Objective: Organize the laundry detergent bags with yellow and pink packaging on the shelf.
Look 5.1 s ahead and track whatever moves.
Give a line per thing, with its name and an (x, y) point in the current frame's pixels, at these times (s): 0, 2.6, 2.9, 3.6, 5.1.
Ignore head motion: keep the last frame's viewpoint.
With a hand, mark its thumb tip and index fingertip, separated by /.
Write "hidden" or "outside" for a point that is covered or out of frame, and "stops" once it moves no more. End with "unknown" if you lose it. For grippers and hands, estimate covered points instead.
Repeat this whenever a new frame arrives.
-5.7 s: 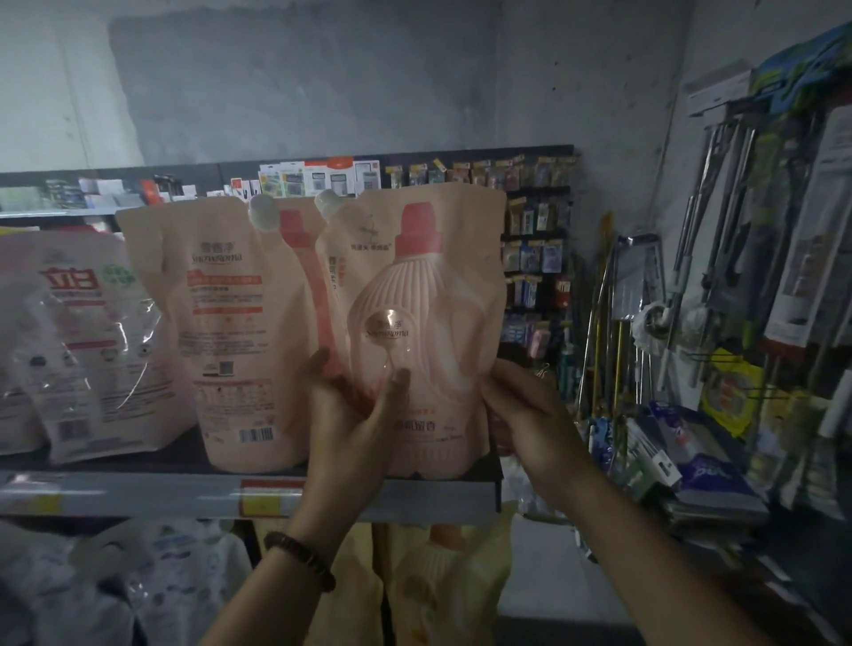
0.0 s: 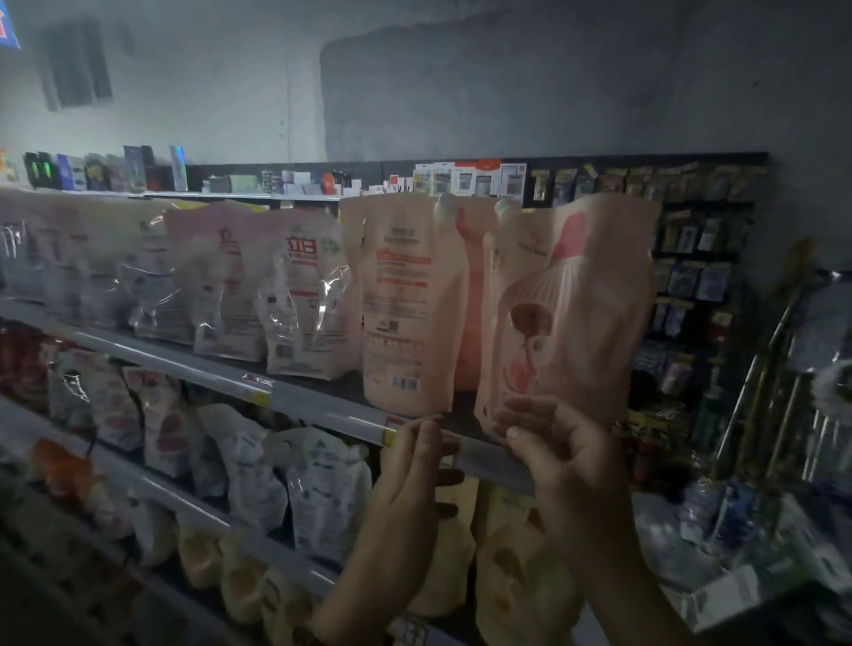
pink spouted detergent pouch: (406, 304) hidden (336, 244) (352, 281) (347, 288)

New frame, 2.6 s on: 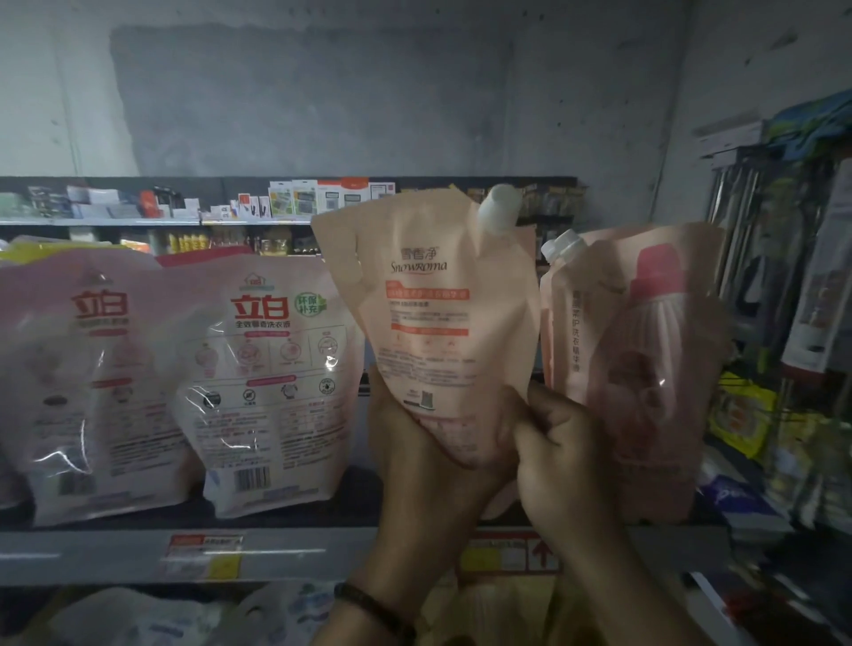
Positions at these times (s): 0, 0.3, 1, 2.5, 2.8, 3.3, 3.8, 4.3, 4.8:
pink spouted detergent pouch: hidden (449, 319) (473, 372) (406, 374) (401, 376) (404, 380) (440, 368) (460, 364) (461, 373)

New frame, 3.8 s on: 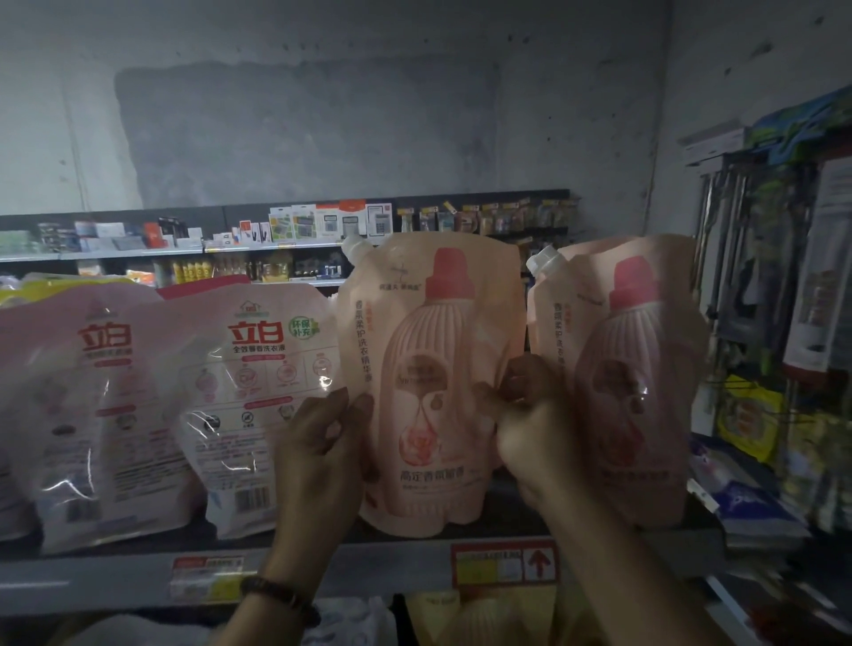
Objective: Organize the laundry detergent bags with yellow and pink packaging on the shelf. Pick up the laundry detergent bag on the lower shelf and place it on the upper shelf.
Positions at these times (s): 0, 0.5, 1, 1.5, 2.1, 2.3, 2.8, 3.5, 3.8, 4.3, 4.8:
pink spouted detergent pouch: (429, 384) (448, 379) (450, 388) (448, 382) (454, 382) (453, 382) (458, 371) stops
left hand: (362, 401)/(378, 414) (388, 392)/(399, 415) (398, 398)/(418, 411) (471, 504)/(416, 412) (480, 508)/(414, 408) (438, 488)/(396, 424) (267, 524)/(267, 513) outside outside outside outside
right hand: (469, 383)/(495, 393) (492, 386)/(511, 390) (498, 398)/(513, 385) (488, 454)/(515, 408) (501, 469)/(522, 439) (490, 469)/(503, 449) (366, 529)/(367, 532) outside/(313, 643) outside outside outside

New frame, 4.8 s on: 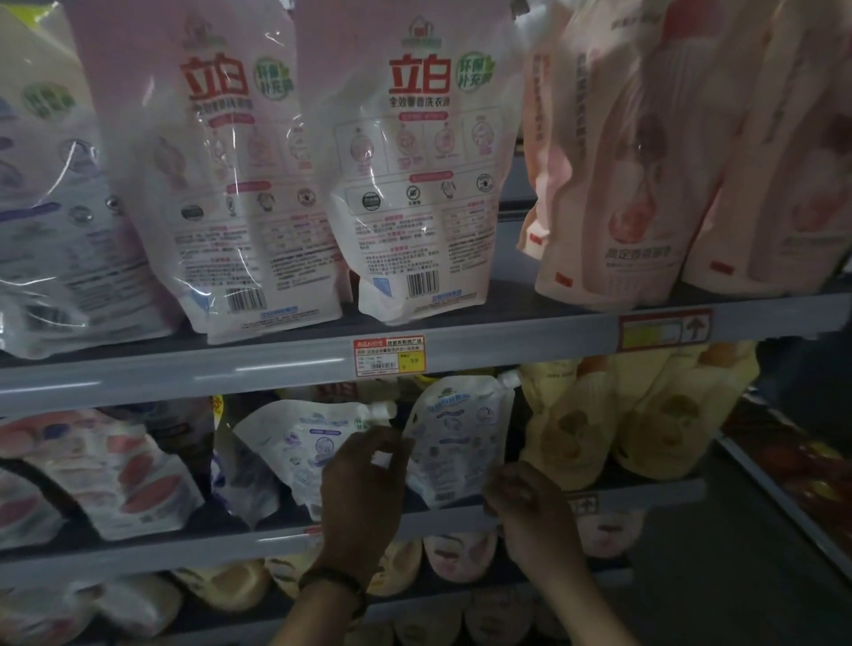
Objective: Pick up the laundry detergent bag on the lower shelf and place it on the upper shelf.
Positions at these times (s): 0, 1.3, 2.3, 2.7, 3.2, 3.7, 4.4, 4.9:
purple and white detergent pouch with yellow top: (457, 440) hidden hidden (507, 480) (497, 465) (474, 433) stops

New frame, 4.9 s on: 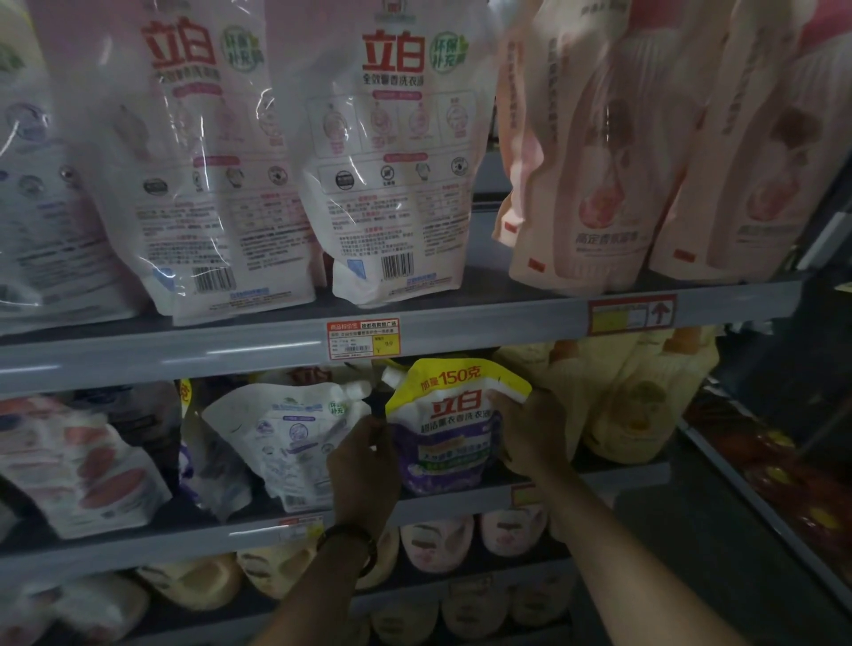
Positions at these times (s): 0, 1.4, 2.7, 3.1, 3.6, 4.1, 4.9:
purple and white detergent pouch with yellow top: (296, 440) (296, 440) (283, 453) (269, 466) (264, 456) (260, 460) (263, 489)
left hand: (382, 429)/(395, 433) (276, 466)/(255, 440) (239, 449)/(251, 441) (227, 459)/(248, 450) (272, 493)/(280, 482) (297, 497)/(292, 481) (233, 467)/(246, 442)
right hand: (492, 392)/(500, 413) (368, 471)/(368, 469) (293, 475)/(303, 459) (264, 468)/(287, 418) (207, 477)/(239, 452) (268, 442)/(255, 468) (294, 408)/(281, 438)

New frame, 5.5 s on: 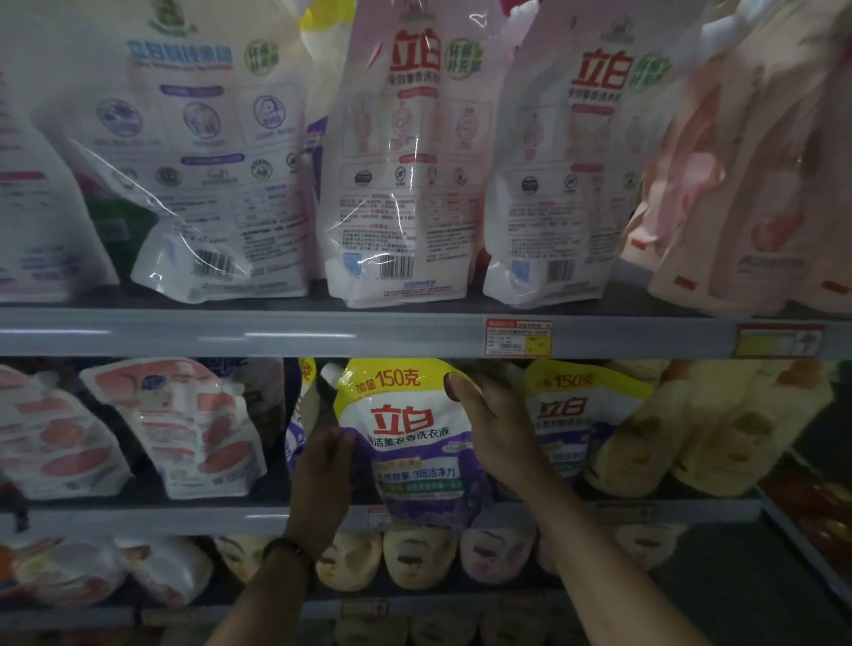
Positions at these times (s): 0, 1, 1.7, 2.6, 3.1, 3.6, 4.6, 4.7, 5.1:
purple and white detergent pouch with yellow top: (415, 442) (416, 428) (424, 429) (428, 427) stops
purple and white detergent pouch with yellow top: (302, 413) (302, 413) (302, 413) (302, 413) (302, 413) (302, 422) (316, 428) (315, 428) (321, 434)
left hand: (348, 434)/(355, 442) (353, 424)/(362, 426) (380, 431)/(381, 428) (394, 446)/(387, 423) unknown
right hand: (456, 378)/(440, 387) (466, 378)/(464, 384) (484, 384)/(477, 384) (476, 427)/(489, 409) (363, 456)/(375, 445) (284, 425)/(302, 413) (332, 430)/(332, 423) (335, 426)/(327, 425) (353, 415)/(349, 412)

